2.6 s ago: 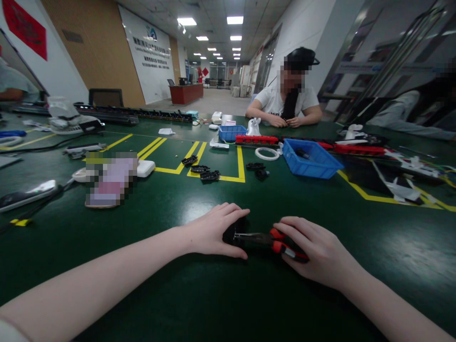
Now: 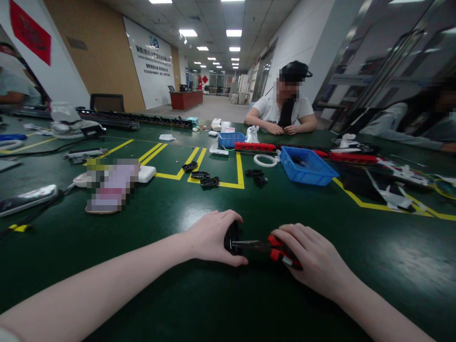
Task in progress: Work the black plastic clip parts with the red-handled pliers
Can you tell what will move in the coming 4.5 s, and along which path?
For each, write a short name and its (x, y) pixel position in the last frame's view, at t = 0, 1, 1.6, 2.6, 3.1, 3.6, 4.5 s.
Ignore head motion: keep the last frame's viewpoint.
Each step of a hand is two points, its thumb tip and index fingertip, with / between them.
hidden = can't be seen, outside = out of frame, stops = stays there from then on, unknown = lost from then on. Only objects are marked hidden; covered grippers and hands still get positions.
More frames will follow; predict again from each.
left hand: (247, 263)/(243, 224) (247, 269)/(247, 227) (248, 274)/(245, 233) (248, 275)/(242, 238) (248, 275)/(242, 237) (246, 272)/(242, 236) (244, 272)/(242, 233)
right hand: (289, 252)/(272, 235) (280, 248)/(274, 234) (283, 250)/(275, 236) (283, 250)/(274, 236) (285, 247)/(273, 231) (283, 251)/(272, 236) (283, 257)/(272, 240)

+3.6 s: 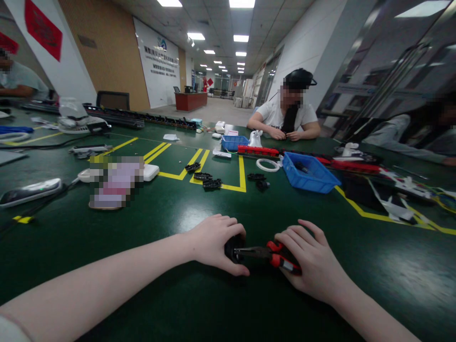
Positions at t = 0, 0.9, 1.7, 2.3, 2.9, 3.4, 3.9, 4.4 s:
right hand: (283, 256)/(273, 241) (283, 263)/(273, 244) (276, 265)/(274, 237) (278, 260)/(278, 234) (276, 260)/(275, 240) (274, 259)/(276, 239) (275, 260)/(276, 240) (273, 266)/(271, 246)

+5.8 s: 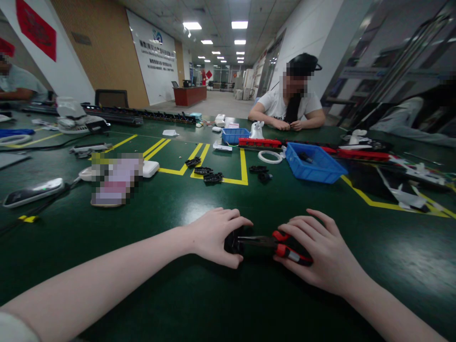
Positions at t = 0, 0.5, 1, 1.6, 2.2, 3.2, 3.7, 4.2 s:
left hand: (241, 261)/(252, 226) (240, 261)/(252, 225) (245, 269)/(254, 222) stops

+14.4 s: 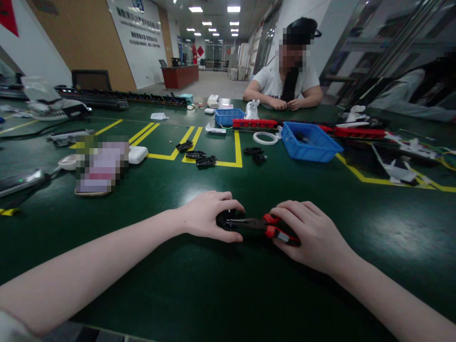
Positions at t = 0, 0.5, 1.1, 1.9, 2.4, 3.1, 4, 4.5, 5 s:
right hand: (277, 231)/(270, 216) (277, 227)/(270, 209) (275, 235)/(267, 219) (276, 229)/(269, 214) (278, 233)/(269, 218) (278, 231)/(272, 217) (282, 223)/(272, 205) (280, 224)/(271, 211) (278, 224)/(273, 208)

